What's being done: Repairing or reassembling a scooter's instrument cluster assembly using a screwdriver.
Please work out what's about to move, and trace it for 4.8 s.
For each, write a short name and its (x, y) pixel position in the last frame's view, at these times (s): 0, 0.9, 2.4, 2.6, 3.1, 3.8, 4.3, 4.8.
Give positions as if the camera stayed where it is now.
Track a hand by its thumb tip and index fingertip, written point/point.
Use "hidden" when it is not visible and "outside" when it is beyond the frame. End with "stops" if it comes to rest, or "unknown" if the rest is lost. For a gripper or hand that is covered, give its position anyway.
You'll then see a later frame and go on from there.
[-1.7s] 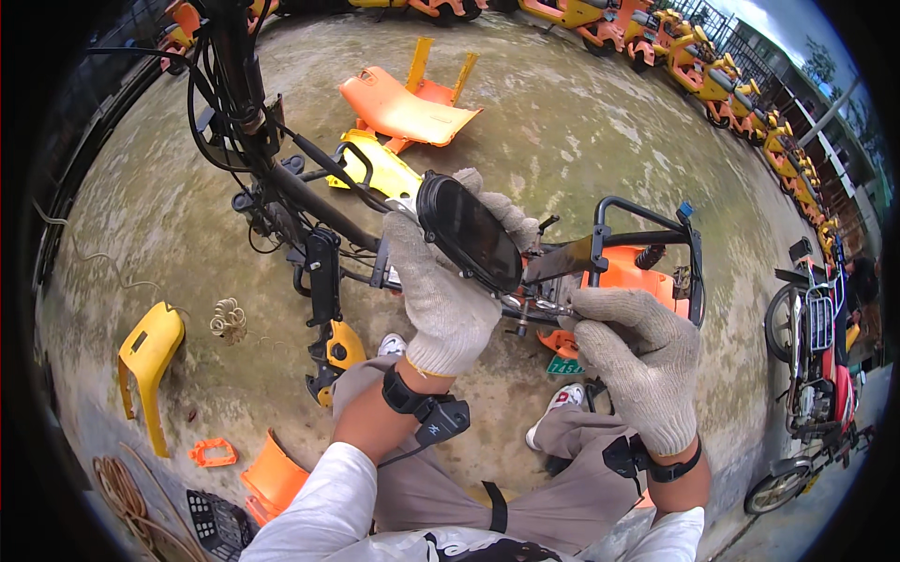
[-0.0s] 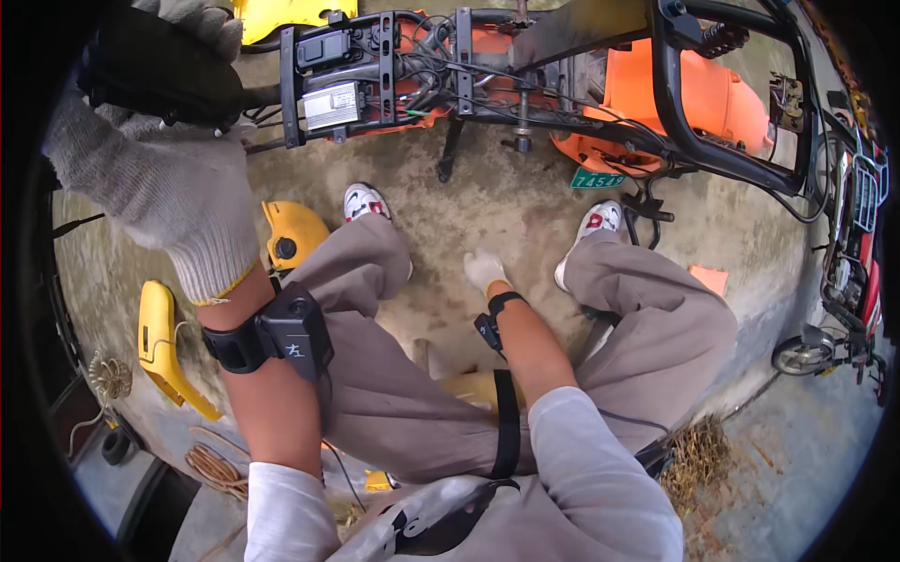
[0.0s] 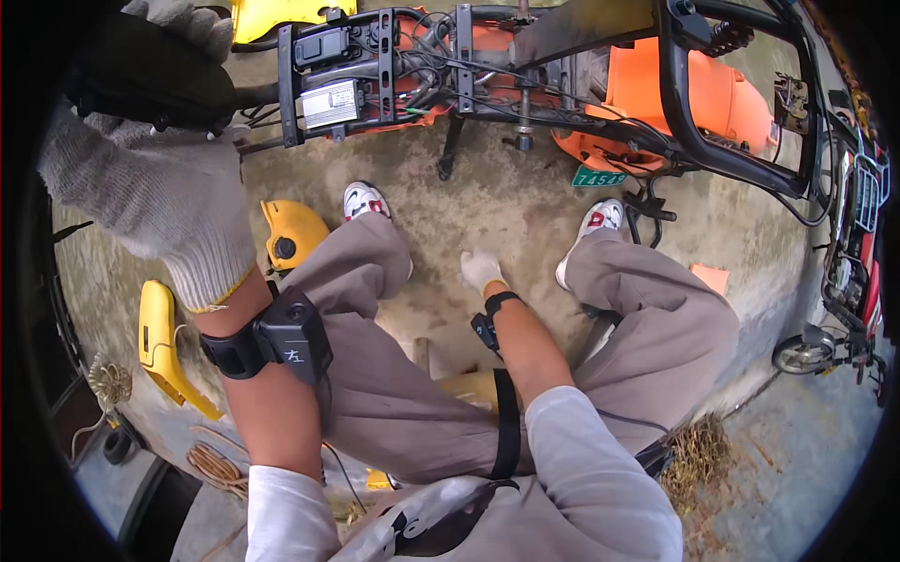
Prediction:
black oval instrument cluster: (152, 73) (159, 87) (111, 66) (104, 71) (86, 97) hidden hidden hidden
small metal screwdriver: hidden hidden (493, 90) (461, 16) hidden hidden hidden hidden
left hand: (87, 103)/(138, 41) (167, 158)/(139, 160) unknown
right hand: (465, 254)/(470, 258) (470, 226)/(469, 225) (599, 136)/(561, 78) (761, 212)/outside unknown

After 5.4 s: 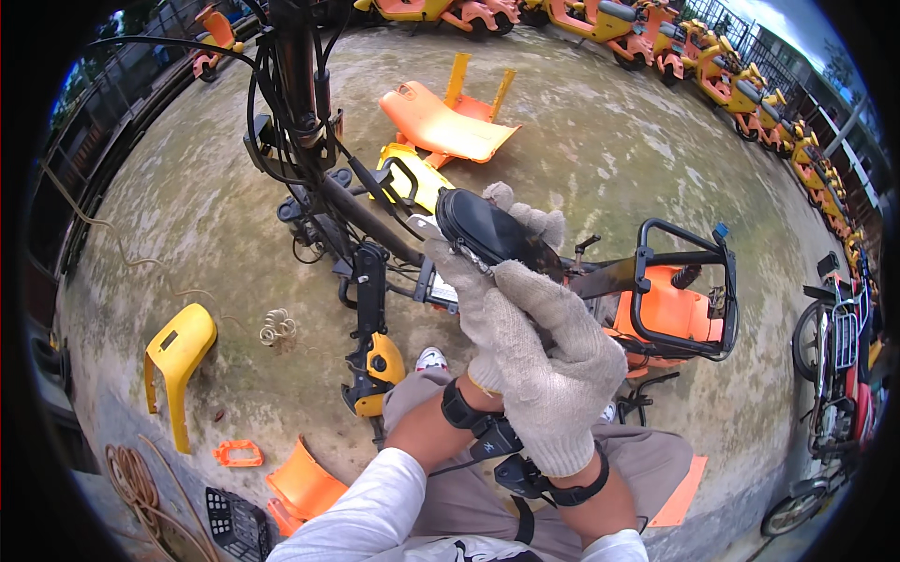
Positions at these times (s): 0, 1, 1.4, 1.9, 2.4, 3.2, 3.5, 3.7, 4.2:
black oval instrument cluster: (495, 236) (500, 238) (478, 280) (465, 355) (487, 401) (486, 389) (484, 384) (485, 384) (496, 391)
small metal screwdriver: (477, 261) (498, 261) (480, 304) (475, 387) (530, 409) (487, 444) (485, 437) (485, 439) (496, 429)
left hand: (419, 232)/(499, 193) (433, 241)/(516, 212) (426, 289)/(500, 256) (406, 365)/(491, 331) (408, 397)/(498, 354) (413, 401)/(504, 353) (415, 396)/(505, 352) (422, 395)/(506, 352) (428, 396)/(511, 358)
right hand: (491, 315)/(506, 274) (525, 291)/(531, 259) (509, 322)/(513, 293) (497, 403)/(505, 368) (532, 438)/(537, 414) (511, 470)/(511, 458) (510, 465)/(511, 455) (511, 463)/(512, 455) (526, 449)/(527, 433)

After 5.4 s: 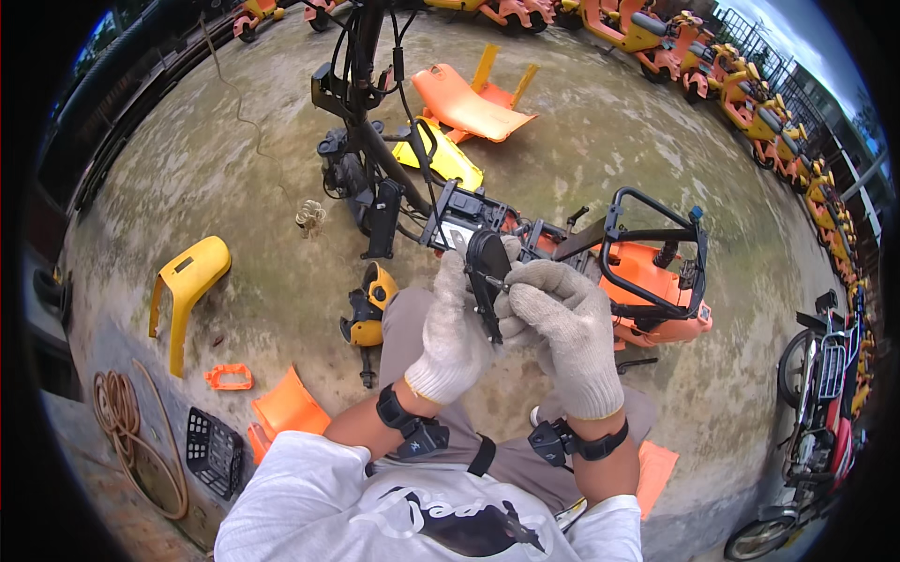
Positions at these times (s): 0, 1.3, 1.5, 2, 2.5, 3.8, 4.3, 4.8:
black oval instrument cluster: (487, 281) (493, 282) (493, 283) (496, 291) (480, 290) (456, 257) (484, 281) (526, 307)
small metal screwdriver: (495, 282) (498, 281) (498, 280) (508, 287) hidden hidden hidden (534, 324)
left hand: (443, 252)/(507, 246) (456, 255)/(512, 247) (458, 257)/(508, 250) (465, 263)/(500, 265) (451, 266)/(482, 257) (446, 268)/(478, 252) (459, 272)/(489, 250) (515, 301)/(524, 267)
right hand: (518, 287)/(509, 278) (520, 288)/(514, 278) (522, 290)/(517, 276) (532, 284)/(526, 263) (524, 275)/(539, 227) (528, 303)/(558, 252) (525, 319)/(541, 268) (560, 322)/(563, 277)

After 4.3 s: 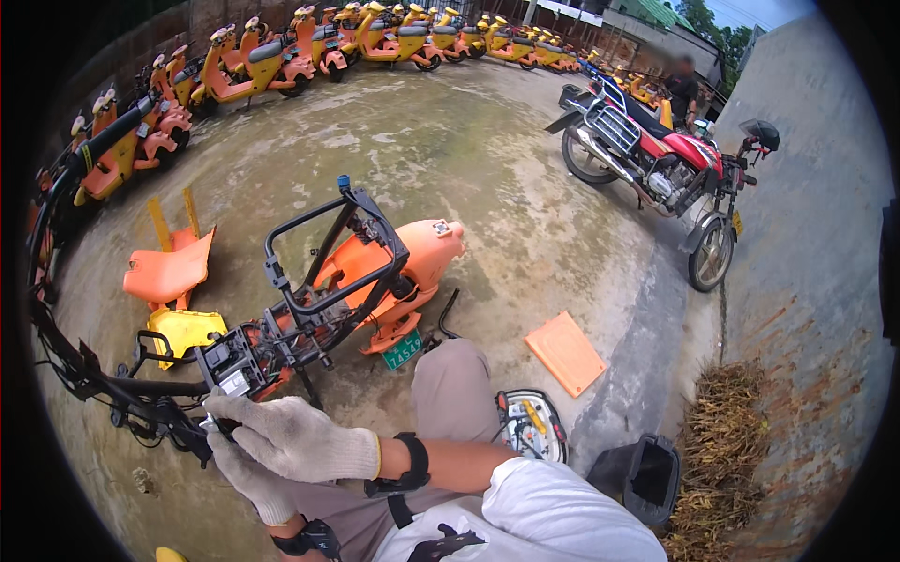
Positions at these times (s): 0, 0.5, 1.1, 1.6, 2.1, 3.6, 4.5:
black oval instrument cluster: (219, 427) (245, 420) (250, 423) (245, 426) (236, 432) (204, 449) (227, 448)
left hand: (214, 433)/(219, 396) (231, 427)/(233, 389) (233, 432)/(236, 395) (233, 436)/(236, 398) (222, 446)/(223, 402) (218, 439)/(197, 427) (240, 460)/(211, 436)
right hand: (246, 431)/(218, 393) (259, 412)/(237, 380) (258, 413)/(241, 386) (259, 421)/(239, 394) (255, 433)/(231, 402) (389, 386)/(381, 380) (412, 381)/(403, 374)

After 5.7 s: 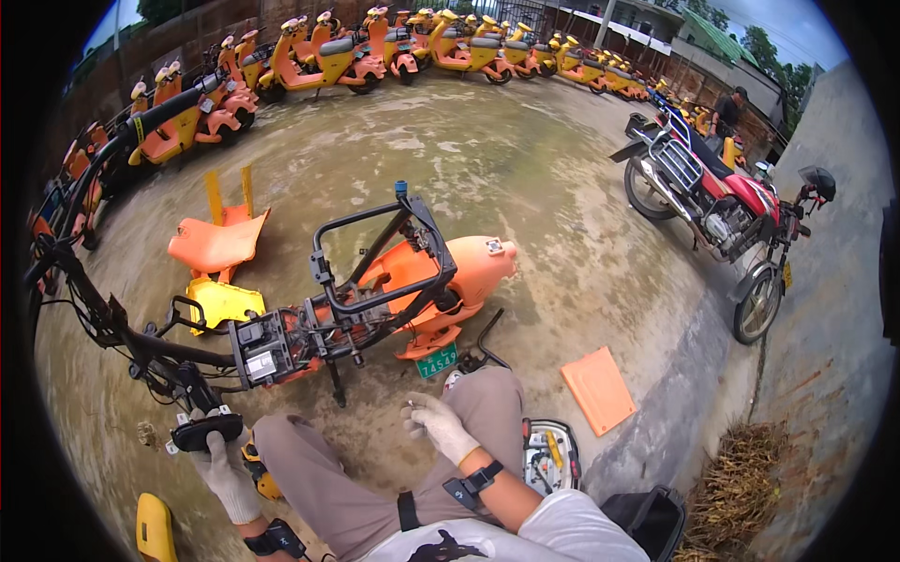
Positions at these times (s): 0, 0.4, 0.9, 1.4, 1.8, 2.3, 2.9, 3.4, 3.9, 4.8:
black oval instrument cluster: (207, 431) (202, 414) (199, 419) (203, 434) (205, 432) (211, 413) (212, 403) (219, 393) (210, 386) (220, 394)
left hand: (211, 432)/(195, 413) (206, 419)/(188, 388) (188, 425)/(188, 395) (167, 454)/(191, 411) (173, 452)/(193, 418) (199, 412)/(207, 391) (205, 399)/(211, 385) (208, 392)/(219, 382) (239, 397)/(213, 377) (209, 390)/(219, 387)
right hand: (414, 413)/(408, 398) (416, 413)/(411, 398) (420, 412)/(416, 400) (430, 407)/(428, 397) stops

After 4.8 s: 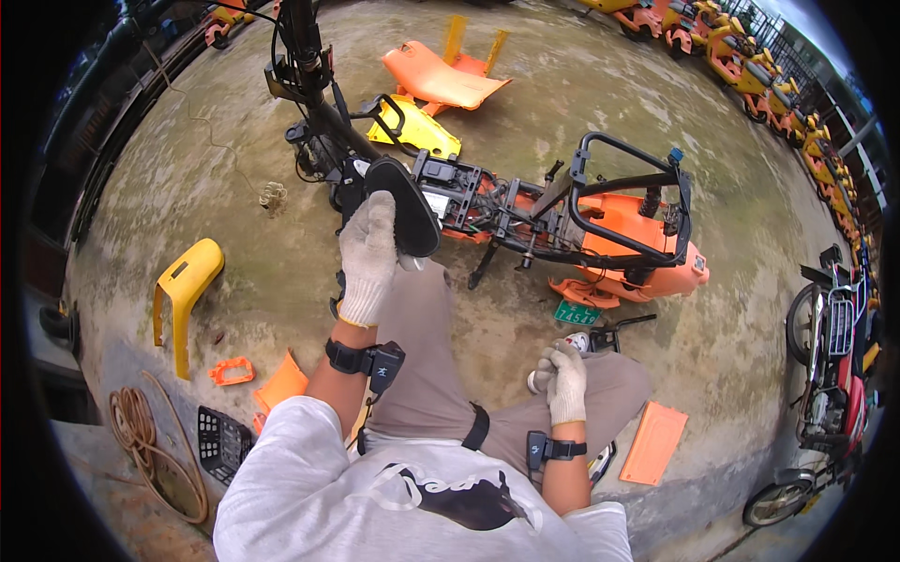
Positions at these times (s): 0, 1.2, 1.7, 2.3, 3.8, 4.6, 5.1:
black oval instrument cluster: (402, 208) (382, 215) (373, 206) (378, 208) (380, 215) stops
left hand: (395, 198)/(404, 201) (399, 208)/(394, 196) (382, 207)/(374, 182) (381, 206)/(379, 183) (377, 212)/(381, 193) (383, 217)/(378, 193) (385, 218)/(383, 201)
right hand: (554, 352)/(557, 342) (548, 353)/(551, 342) (537, 345)/(537, 335) (534, 343)/(535, 330) (535, 347)/(535, 337) (538, 348)/(536, 338) (543, 345)/(543, 332)

